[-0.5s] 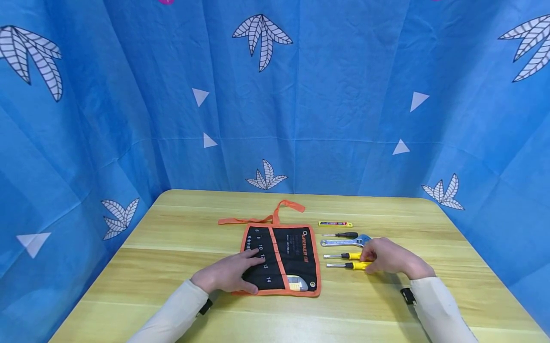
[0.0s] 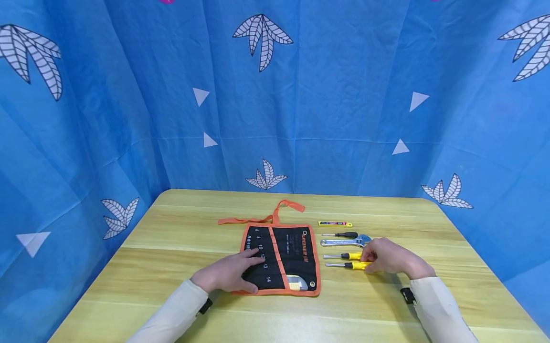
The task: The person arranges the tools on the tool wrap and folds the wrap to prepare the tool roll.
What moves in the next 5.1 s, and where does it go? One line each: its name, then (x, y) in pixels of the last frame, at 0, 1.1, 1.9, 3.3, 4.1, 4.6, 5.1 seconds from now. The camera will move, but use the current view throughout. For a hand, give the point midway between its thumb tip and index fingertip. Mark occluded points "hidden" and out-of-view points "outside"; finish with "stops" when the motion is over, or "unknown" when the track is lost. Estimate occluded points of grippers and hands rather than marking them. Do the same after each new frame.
yellow-handled screwdriver: (352, 266) (351, 264) (343, 260) (324, 266) (316, 269) (312, 267) (307, 268)
right hand: (364, 267) (364, 266) (354, 262) (336, 267) (328, 270) (324, 270) (320, 269)

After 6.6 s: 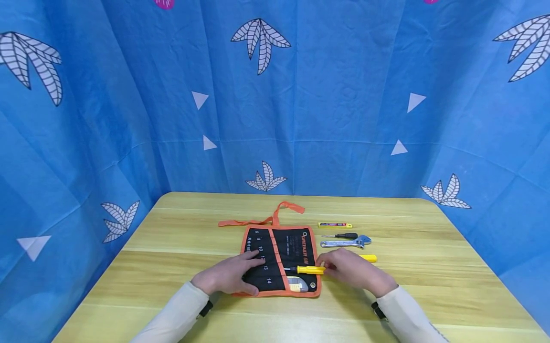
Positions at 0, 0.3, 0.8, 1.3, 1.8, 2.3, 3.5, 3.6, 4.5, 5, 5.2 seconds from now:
yellow-handled screwdriver: (300, 270) (297, 270) (296, 270) (295, 269) (294, 269) (293, 270) (291, 269) stops
right hand: (321, 268) (318, 267) (316, 267) (317, 267) (316, 269) (313, 268) (310, 268) (310, 268) (305, 270) (297, 269) (299, 269)

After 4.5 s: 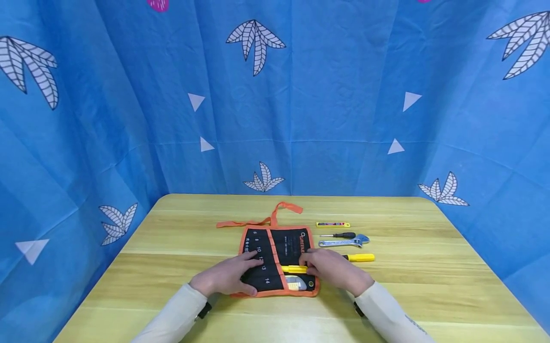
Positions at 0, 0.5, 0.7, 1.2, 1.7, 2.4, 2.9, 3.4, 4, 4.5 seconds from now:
right hand: (303, 269) (295, 269) (297, 269) (299, 269) (298, 269) (294, 269) (292, 269) (291, 268) (302, 266) (321, 259)

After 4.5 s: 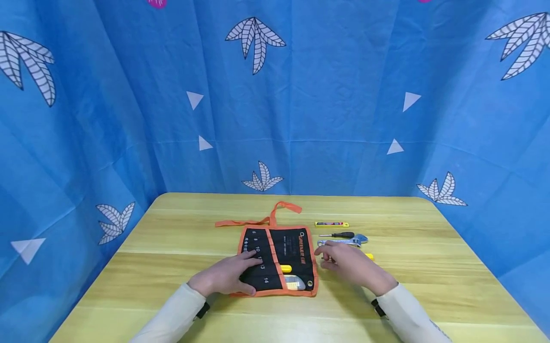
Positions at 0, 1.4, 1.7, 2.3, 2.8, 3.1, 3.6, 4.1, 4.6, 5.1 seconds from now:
yellow-handled screwdriver: (369, 255) (345, 257) (344, 258) (343, 259) (340, 257) (340, 256) (338, 256) (335, 257) (329, 259) (323, 260)
right hand: (320, 258) (360, 257) (360, 258) (361, 259) (360, 259) (359, 257) (357, 254) (354, 255) (348, 256) (343, 255)

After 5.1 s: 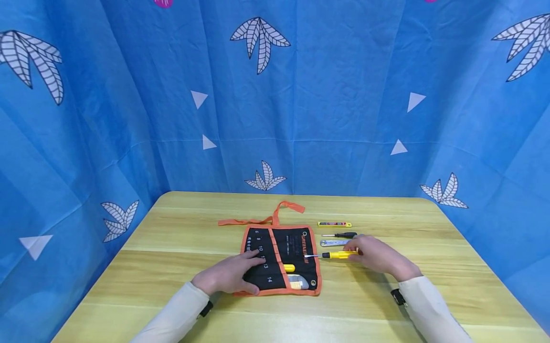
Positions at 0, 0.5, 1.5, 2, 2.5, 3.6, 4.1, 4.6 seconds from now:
yellow-handled screwdriver: (330, 255) (326, 255) (325, 253) (324, 252) (322, 251) (318, 256) (309, 256) (304, 256)
right hand: (346, 255) (340, 253) (340, 252) (339, 250) (338, 249) (334, 255) (325, 256) (320, 255)

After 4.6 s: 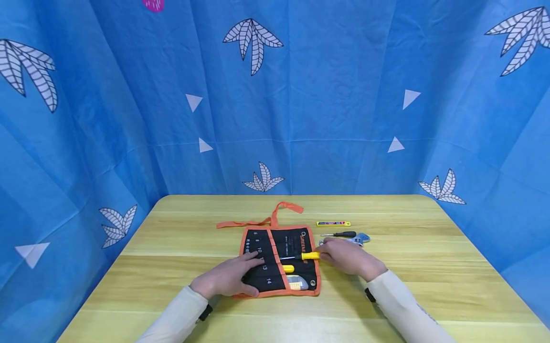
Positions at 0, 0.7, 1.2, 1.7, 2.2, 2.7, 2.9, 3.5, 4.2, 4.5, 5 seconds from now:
yellow-handled screwdriver: (302, 256) (295, 256) (296, 257) (291, 258) (291, 257) (290, 257) stops
right hand: (319, 255) (312, 255) (316, 255) (310, 256) (310, 254) (308, 256) (308, 256) (307, 256) (304, 256) stops

